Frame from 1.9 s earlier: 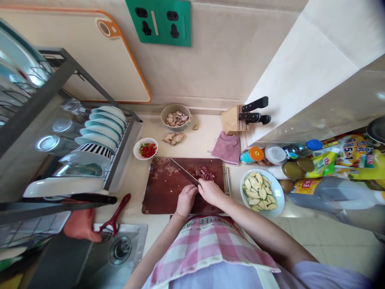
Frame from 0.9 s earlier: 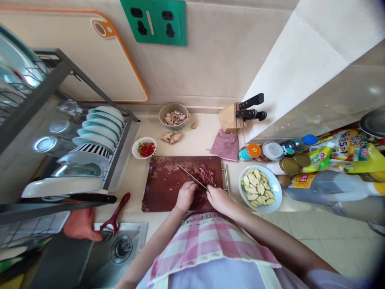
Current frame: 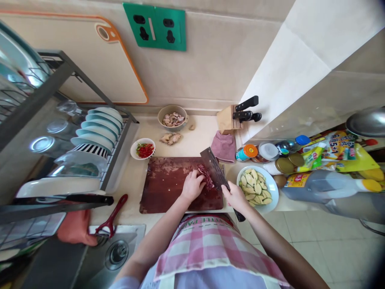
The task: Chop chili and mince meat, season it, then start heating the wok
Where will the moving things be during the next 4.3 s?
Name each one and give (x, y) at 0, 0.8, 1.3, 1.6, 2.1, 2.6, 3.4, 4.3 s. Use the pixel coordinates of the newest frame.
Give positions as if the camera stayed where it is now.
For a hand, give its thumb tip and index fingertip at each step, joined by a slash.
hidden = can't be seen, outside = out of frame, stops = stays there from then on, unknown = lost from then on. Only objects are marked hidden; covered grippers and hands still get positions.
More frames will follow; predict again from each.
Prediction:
cleaver with black handle: (217, 173) (218, 170) (211, 173) (214, 178) (204, 195) (196, 205) (214, 196) (162, 177)
pile of chopped red onion: (206, 177) (200, 180) (200, 180) (199, 176) (199, 176) (202, 174) (199, 178) (199, 182)
left hand: (204, 183)/(205, 179) (190, 174)/(192, 168) (194, 175)/(194, 174) (188, 177)/(190, 174) (195, 192)/(200, 191) (200, 182)/(204, 185) (195, 180)/(199, 179) (173, 228)/(177, 223)
right hand: (224, 186)/(222, 188) (222, 184)/(220, 187) (216, 187)/(215, 192) (221, 193)/(221, 196) (220, 202)/(214, 198) (217, 206)/(213, 205) (240, 189)/(231, 192) (177, 168)/(172, 166)

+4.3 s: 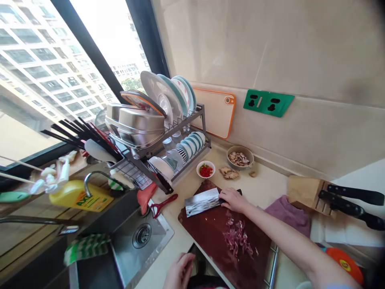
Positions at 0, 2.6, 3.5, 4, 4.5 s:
cleaver with black handle: (206, 201) (204, 202) (204, 202) (205, 201) (289, 278)
right hand: (222, 204)/(219, 198) (168, 152)/(165, 147) unknown

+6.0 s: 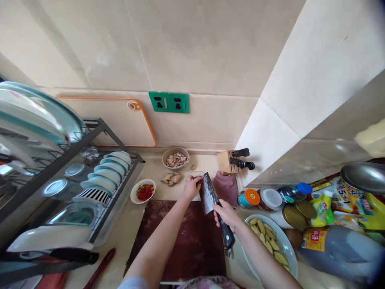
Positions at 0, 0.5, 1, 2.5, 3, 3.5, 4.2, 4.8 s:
cleaver with black handle: (211, 197) (230, 217) (227, 241) hidden hidden hidden hidden hidden
left hand: (199, 184)/(202, 178) (192, 184)/(195, 184) (133, 262)/(133, 256) unknown
right hand: (212, 205)/(215, 207) (235, 229)/(239, 236) (237, 262)/(241, 274) unknown

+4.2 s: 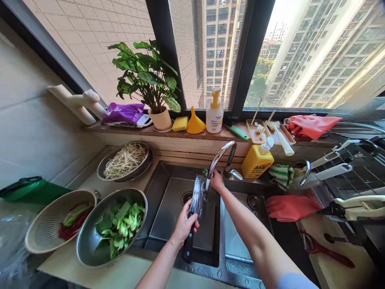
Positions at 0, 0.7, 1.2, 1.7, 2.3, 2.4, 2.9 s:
cleaver with black handle: (197, 202) (194, 204) (192, 205) (207, 200) (207, 192) (209, 190) (213, 194)
green and white striped dishcloth: (206, 173) (210, 182) (215, 185) (226, 206) (218, 207) (223, 203) (223, 203)
left hand: (199, 212)/(194, 199) (188, 219)/(196, 214) (180, 219)/(186, 213) (211, 185)/(212, 185) (208, 181)/(207, 182) (207, 180)/(207, 182) (210, 186)/(212, 188)
right hand: (210, 176)/(208, 175) (210, 185)/(208, 180) (217, 185)/(215, 184) (234, 206)/(233, 205) (230, 202)/(226, 201) (235, 199)/(231, 195) (226, 199)/(229, 179)

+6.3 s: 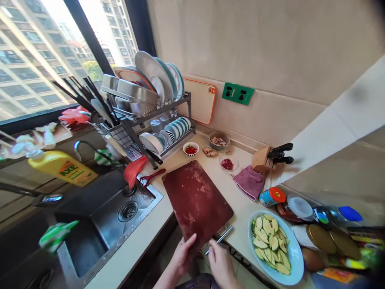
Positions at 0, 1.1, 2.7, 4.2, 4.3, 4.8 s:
dark red cutting board: (196, 202) outside outside outside outside outside
green and white striped dishcloth: (58, 235) (58, 235) (29, 242) (5, 252) outside (30, 242)
right hand: (212, 244)/(209, 246) outside outside/(2, 250) outside outside (5, 258)/(11, 245)

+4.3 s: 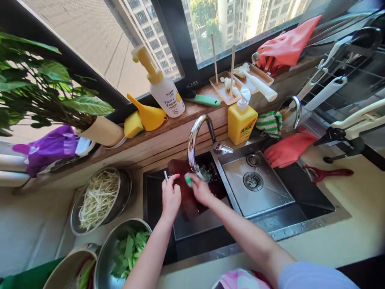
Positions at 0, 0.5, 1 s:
green and white striped dishcloth: (189, 180) (206, 172) (207, 166)
left hand: (176, 185)/(180, 176) (171, 185)/(171, 174) (180, 180)/(182, 174)
right hand: (194, 186)/(187, 177) (200, 177)/(198, 169) (206, 176)/(202, 169)

